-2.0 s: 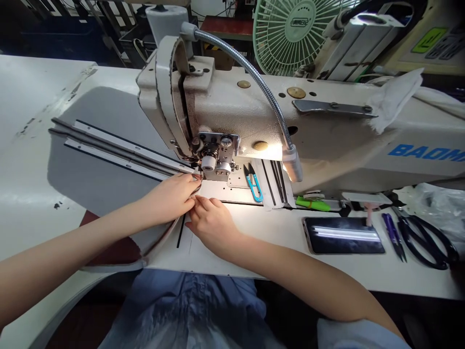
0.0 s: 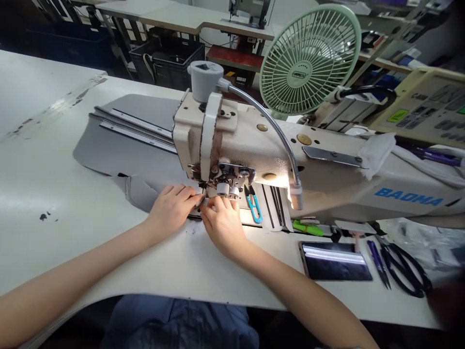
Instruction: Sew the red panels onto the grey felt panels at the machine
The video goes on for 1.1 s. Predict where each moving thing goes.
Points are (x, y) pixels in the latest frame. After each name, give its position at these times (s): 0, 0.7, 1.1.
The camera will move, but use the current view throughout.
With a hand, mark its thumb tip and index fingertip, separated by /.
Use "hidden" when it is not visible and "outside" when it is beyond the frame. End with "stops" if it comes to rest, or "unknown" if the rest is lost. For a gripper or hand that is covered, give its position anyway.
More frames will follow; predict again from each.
grey felt panel with white strips: (142, 145) (146, 133) (145, 128)
right hand: (203, 213)/(203, 211) (210, 205)/(202, 202) (210, 206)/(199, 204)

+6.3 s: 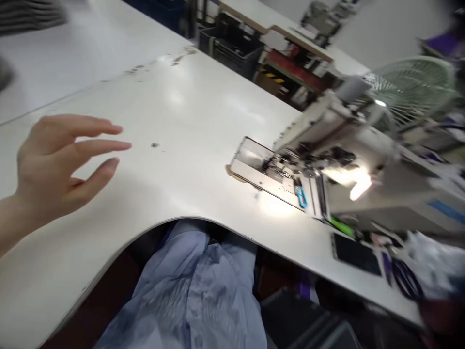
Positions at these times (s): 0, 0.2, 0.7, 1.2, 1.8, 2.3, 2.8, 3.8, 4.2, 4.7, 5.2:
red panel with black tabs: hidden hidden outside (269, 270) (193, 196) (169, 183) (181, 149) (184, 186) (179, 199) (221, 246) (238, 232)
grey felt panel with white strips: hidden hidden hidden hidden hidden hidden hidden hidden outside (271, 155) (314, 152)
left hand: (114, 167)/(123, 150) (203, 188)/(233, 189) unknown

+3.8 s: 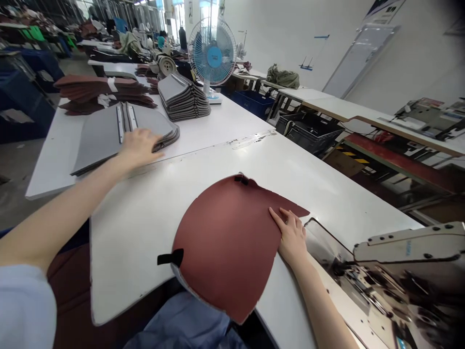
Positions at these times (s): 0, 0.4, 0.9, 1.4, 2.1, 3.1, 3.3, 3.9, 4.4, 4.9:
red panel with black tabs: (229, 242) (221, 254) outside outside outside outside outside (281, 348) outside outside
grey felt panel with white strips: (124, 128) (151, 146) (349, 284) (422, 313) (438, 321) (425, 312) (427, 312) (432, 315) (441, 324) outside
left hand: (171, 154)/(164, 149) (171, 116)/(173, 119) (306, 288)/(312, 288) (303, 294)/(333, 293) (304, 289)/(334, 294) (314, 294)/(335, 296) (317, 295)/(336, 297) (321, 296)/(335, 297) (327, 295)/(323, 300) (319, 283)/(339, 293)
right hand: (274, 226)/(271, 209) (278, 235)/(270, 216) (295, 312)/(284, 285) (301, 332)/(293, 301) (304, 333)/(295, 299) (316, 341)/(305, 303) (318, 339)/(305, 301) (318, 336)/(307, 302) (327, 333)/(318, 308) outside/(325, 300)

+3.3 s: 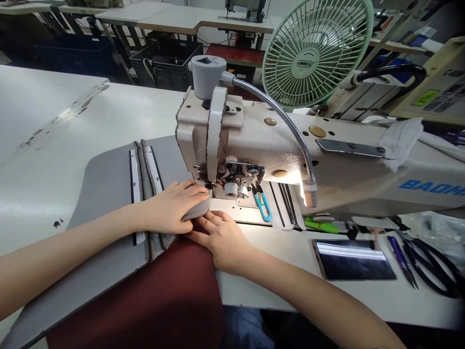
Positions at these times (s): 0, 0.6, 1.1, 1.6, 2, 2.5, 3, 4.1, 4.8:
red panel with black tabs: (163, 299) (162, 296) (166, 295) (169, 291) (171, 296) (160, 307) (118, 303) (155, 292) (159, 262)
grey felt panel with white strips: (142, 202) (143, 198) (148, 197) (150, 195) (142, 197) (138, 195) (138, 187) (142, 190) (143, 175)
left hand: (187, 219)/(206, 203) (190, 217)/(207, 204) (194, 212)/(201, 214) (178, 212)/(205, 199) (193, 204)/(205, 204) (201, 203)/(203, 205) (202, 200)/(204, 201) (184, 244)/(193, 233) (192, 217)/(209, 198)
right hand: (202, 247)/(184, 232) (203, 244)/(187, 230) (205, 237)/(195, 226) (216, 242)/(198, 215) (208, 223)/(197, 206) (199, 233)/(193, 219) (194, 252)/(191, 242) (184, 286)/(170, 269) (183, 271)/(171, 254)

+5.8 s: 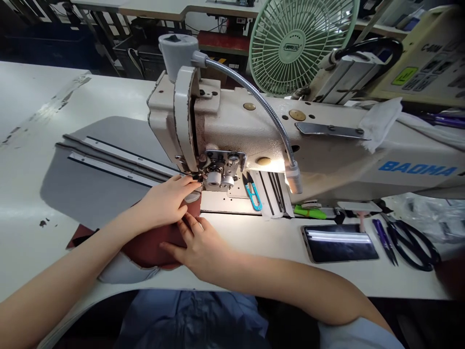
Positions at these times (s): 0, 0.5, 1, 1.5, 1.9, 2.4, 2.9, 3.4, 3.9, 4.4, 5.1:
red panel with black tabs: (149, 247) (157, 245) (158, 245) (156, 234) (161, 235) (162, 220) (150, 223) (143, 206) (147, 189) (149, 172) (150, 162)
grey felt panel with white strips: (125, 168) (125, 169) (128, 168) (123, 162) (122, 165) (124, 156) (113, 153) (116, 140) (122, 131) (127, 122) (128, 119)
left hand: (181, 201)/(199, 188) (188, 203)/(199, 187) (187, 203)/(195, 195) (189, 193)/(195, 193) (193, 192)/(194, 196) (197, 183)/(190, 191) (183, 223)/(195, 216) (182, 212)/(196, 204) (188, 199)/(195, 202) (189, 189)/(194, 195) (189, 176)/(192, 183)
right hand: (179, 257)/(162, 244) (184, 246)/(167, 235) (184, 246)/(168, 236) (187, 235)/(168, 227) (189, 229)/(169, 222) (189, 216)/(172, 211) (177, 272)/(171, 245) (172, 251)/(177, 228) (180, 239)/(178, 216) (175, 225)/(180, 201) (180, 212)/(182, 190)

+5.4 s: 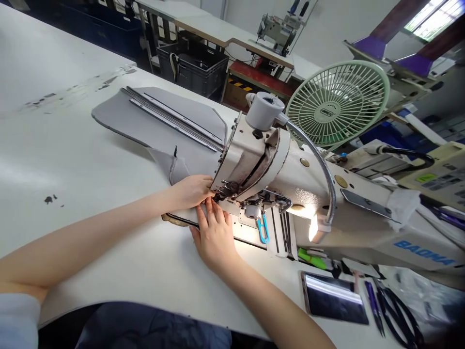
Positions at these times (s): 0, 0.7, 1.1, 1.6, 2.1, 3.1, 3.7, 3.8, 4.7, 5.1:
red panel with black tabs: (179, 169) (177, 172) (130, 168) outside outside (53, 323) (90, 296) (91, 293) (65, 308) (73, 301)
grey felt panel with white strips: (174, 126) (173, 129) (167, 133) (90, 170) (91, 198) (123, 209) (144, 200) (143, 195) (139, 202) (140, 197)
left hand: (210, 190)/(211, 197) (211, 193)/(211, 198) (169, 202)/(171, 197) outside outside (188, 222)/(203, 215) (203, 214)/(211, 211) (204, 228)/(203, 221) (188, 241)/(185, 246) (188, 244)/(204, 228)
right hand: (191, 226)/(198, 203) (197, 223)/(195, 207) (196, 231)/(186, 220) (180, 198)/(172, 193) (186, 220)/(173, 215) (190, 243)/(188, 242) (208, 230)/(202, 227) (216, 232)/(209, 226) unknown

